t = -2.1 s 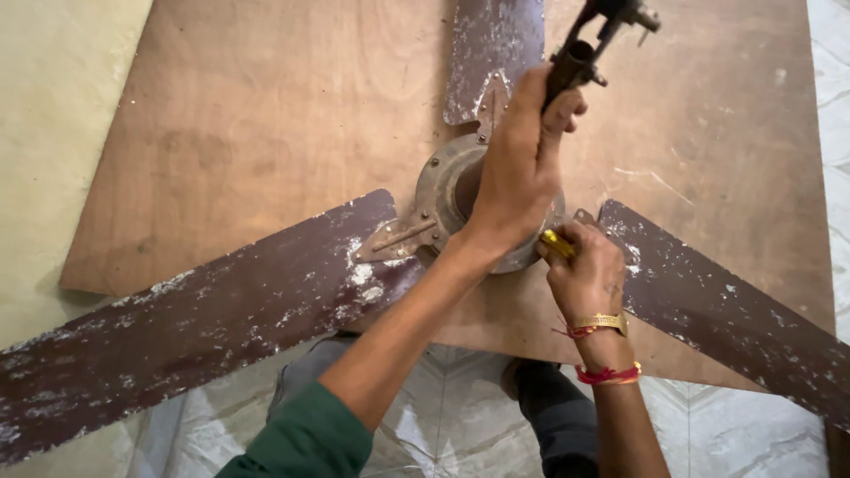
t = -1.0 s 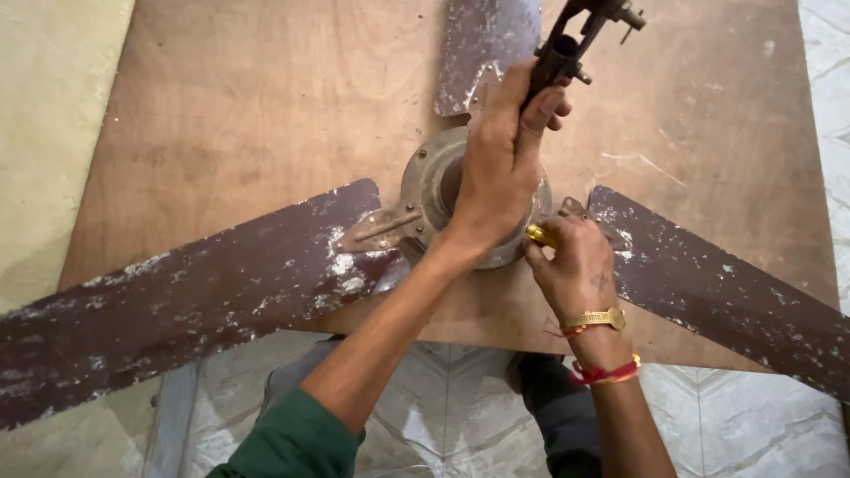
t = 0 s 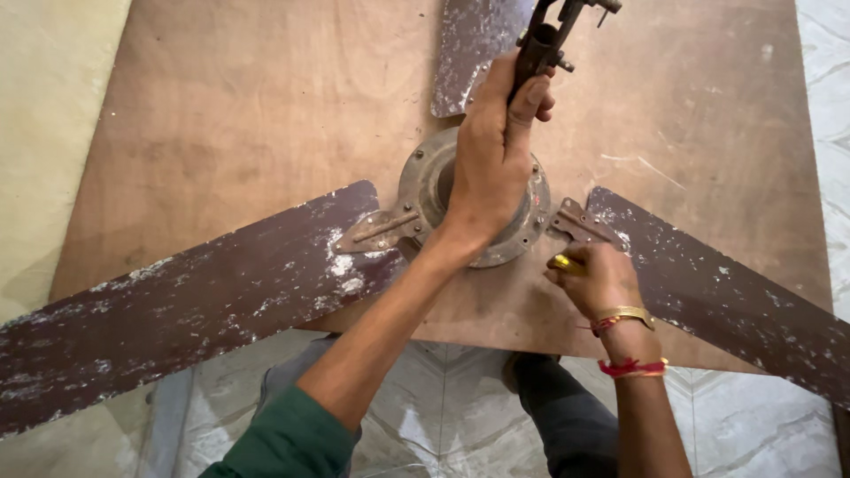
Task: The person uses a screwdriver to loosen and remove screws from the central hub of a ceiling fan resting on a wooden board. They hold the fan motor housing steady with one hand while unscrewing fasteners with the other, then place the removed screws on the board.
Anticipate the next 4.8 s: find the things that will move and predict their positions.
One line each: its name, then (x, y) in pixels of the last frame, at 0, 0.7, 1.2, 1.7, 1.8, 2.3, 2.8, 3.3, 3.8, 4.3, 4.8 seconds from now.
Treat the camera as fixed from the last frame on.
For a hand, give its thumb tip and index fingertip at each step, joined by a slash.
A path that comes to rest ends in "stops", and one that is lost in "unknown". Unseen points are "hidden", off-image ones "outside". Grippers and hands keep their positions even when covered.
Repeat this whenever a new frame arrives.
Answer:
yellow screwdriver: (567, 264) (560, 216) (561, 212) (558, 214) (549, 213) (549, 210) (561, 213) (548, 212) (567, 211) (579, 216) (610, 214)
left hand: (539, 92)/(551, 78) (561, 103)/(566, 79) (559, 99)/(563, 83) (552, 94)/(559, 70) (552, 94)/(557, 72) (554, 94)/(559, 71) (546, 96)/(555, 71) (547, 89)/(551, 77) (547, 96)/(555, 70) (545, 86)/(552, 67) (537, 76)/(541, 54)
right hand: (546, 271)/(556, 261) (547, 222)/(551, 208) (541, 216)/(555, 209) (535, 215)/(557, 218) (538, 215)/(553, 214) (541, 215)/(550, 213) (541, 211)/(557, 202) (556, 218)/(541, 207) (546, 209)/(553, 199) (560, 222)/(562, 207) (587, 224)/(600, 208)

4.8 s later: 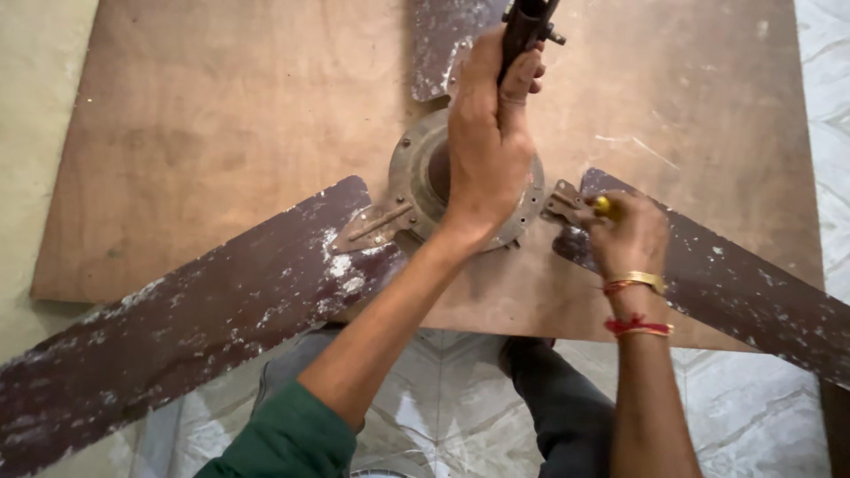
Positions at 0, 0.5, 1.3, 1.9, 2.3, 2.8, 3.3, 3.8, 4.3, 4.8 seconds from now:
brown ceiling fan with downrod: (466, 178) (473, 177) (467, 176) (463, 175) (469, 174) (479, 164) stops
yellow screwdriver: (603, 206) (606, 200) (603, 195) (527, 224) (549, 220) (604, 248) (601, 244) (606, 231) (611, 226) (595, 221)
small metal screw: (517, 244) (517, 244) (517, 244) (538, 234) (553, 227) (573, 218) (569, 215) (563, 197) (562, 192) (553, 199)
left hand: (529, 67)/(533, 45) (525, 56)/(528, 26) (503, 38)/(515, 20) (439, 26)/(461, 24) (455, 62)/(412, 18) (561, 226)/(597, 194) (564, 221)/(590, 204) (553, 202)/(567, 184) (548, 198)/(555, 192) (537, 206)/(546, 210)
right hand: (581, 216)/(593, 201) (577, 203)/(588, 185) (581, 195)/(582, 192) (527, 233)/(531, 226) (535, 222)/(546, 224) (594, 227)/(579, 205) (587, 222)/(576, 220) (586, 209)/(577, 198) (571, 204)/(572, 190) (555, 211)/(556, 191)

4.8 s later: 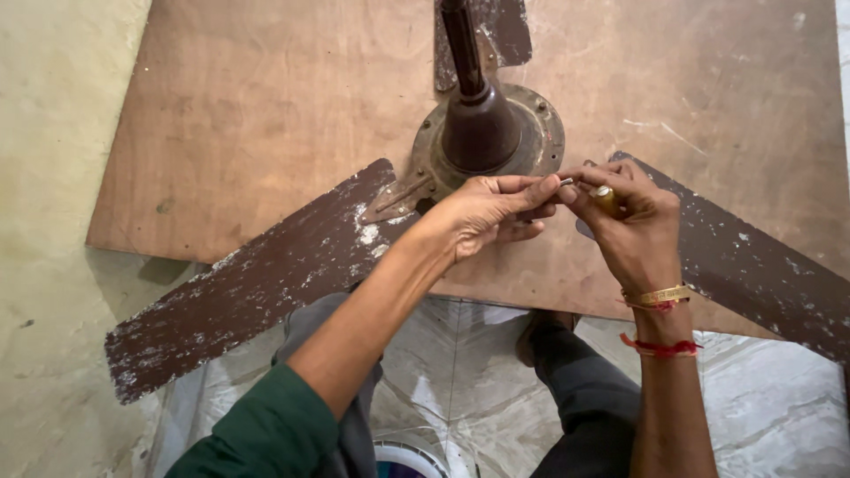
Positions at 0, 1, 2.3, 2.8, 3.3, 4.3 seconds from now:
brown ceiling fan with downrod: (485, 137) (485, 137) (499, 149) (497, 146) (489, 152) (474, 140)
chipped brown fan blade: (746, 263) (748, 259) (736, 260) (725, 260) (728, 262) (707, 247)
yellow screwdriver: (606, 200) (606, 168) (574, 202) (578, 202) (581, 198) (563, 183)
left hand: (547, 185)/(557, 190) (530, 243)/(535, 240) outside (643, 49)/outside (596, 28)/outside (574, 18)/outside
right hand: (565, 190)/(567, 169) (587, 187)/(602, 148) (580, 202)/(569, 168) (575, 208)/(569, 194) (573, 202)/(560, 169) (569, 188)/(546, 149)

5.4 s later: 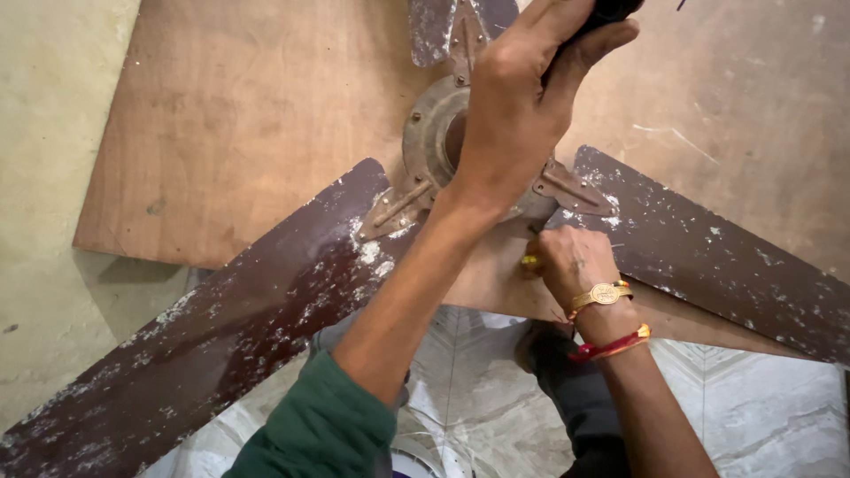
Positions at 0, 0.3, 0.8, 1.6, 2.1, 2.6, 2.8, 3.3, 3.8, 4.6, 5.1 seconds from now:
yellow screwdriver: (531, 262) (531, 261) (582, 184) hidden hidden hidden hidden hidden hidden hidden hidden
left hand: (613, 40)/outside (617, 40)/outside (617, 39)/outside (639, 54)/outside (634, 51)/outside (626, 54)/outside (629, 53)/outside (629, 51)/outside (628, 51)/outside (626, 42)/(622, 9) (632, 50)/(626, 7)
right hand: (534, 262)/(540, 262) (546, 249)/(543, 253) (556, 194)/(562, 180) (565, 188)/(564, 179) (568, 190)/(571, 191) (575, 196)/(569, 189) (571, 195)/(565, 185) (575, 194)/(570, 187) (540, 185)/(557, 189) (554, 186)/(566, 197) (553, 185)/(566, 192)

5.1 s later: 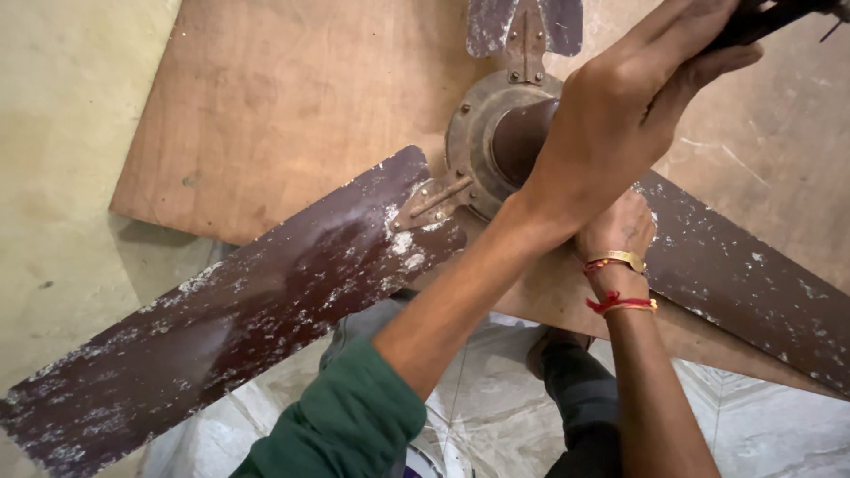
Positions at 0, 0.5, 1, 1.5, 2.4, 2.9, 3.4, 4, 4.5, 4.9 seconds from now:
yellow screwdriver: hidden hidden hidden hidden hidden hidden hidden (566, 245) (641, 195) (627, 190)
left hand: (711, 59)/(714, 13) (706, 55)/outside (718, 73)/(739, 8) (715, 70)/(726, 16) (712, 63)/(728, 18) (711, 66)/(724, 14) (714, 61)/(719, 6) (709, 56)/(710, 12) (717, 67)/(738, 16) (710, 66)/(729, 21)
right hand: (587, 192)/(599, 201) (594, 196)/(610, 206) (581, 198)/(595, 204) (585, 198)/(599, 200) (600, 197)/(615, 198) (592, 200)/(607, 195) (584, 213)/(602, 206) (586, 240)/(585, 246) (613, 192)/(620, 189) (602, 191)/(603, 180)

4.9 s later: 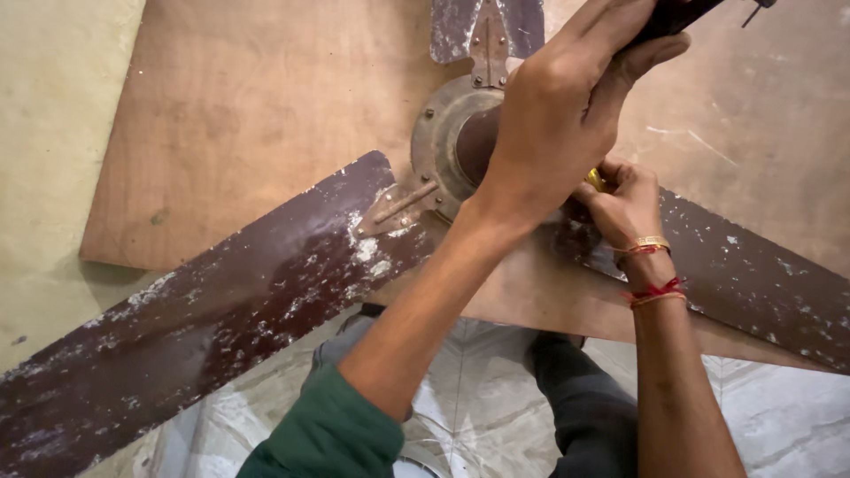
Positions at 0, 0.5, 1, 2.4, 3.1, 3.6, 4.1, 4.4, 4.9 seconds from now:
yellow screwdriver: (595, 178) (601, 180) hidden hidden (632, 139) (632, 139) hidden hidden hidden
left hand: (641, 51)/(651, 6) (660, 55)/(657, 5) (654, 63)/(669, 2) (666, 59)/(667, 3) (660, 54)/outside (657, 55)/outside (656, 55)/outside (656, 56)/(654, 9) (655, 55)/(656, 6)
right hand: (571, 181)/(571, 170) (564, 173)/(592, 174) (555, 165)/(581, 165) (575, 151)/(590, 151) (621, 145)/(632, 125) (620, 146)/(627, 128) (614, 136)/(608, 123) (617, 148)/(609, 129) (605, 143)/(608, 131)

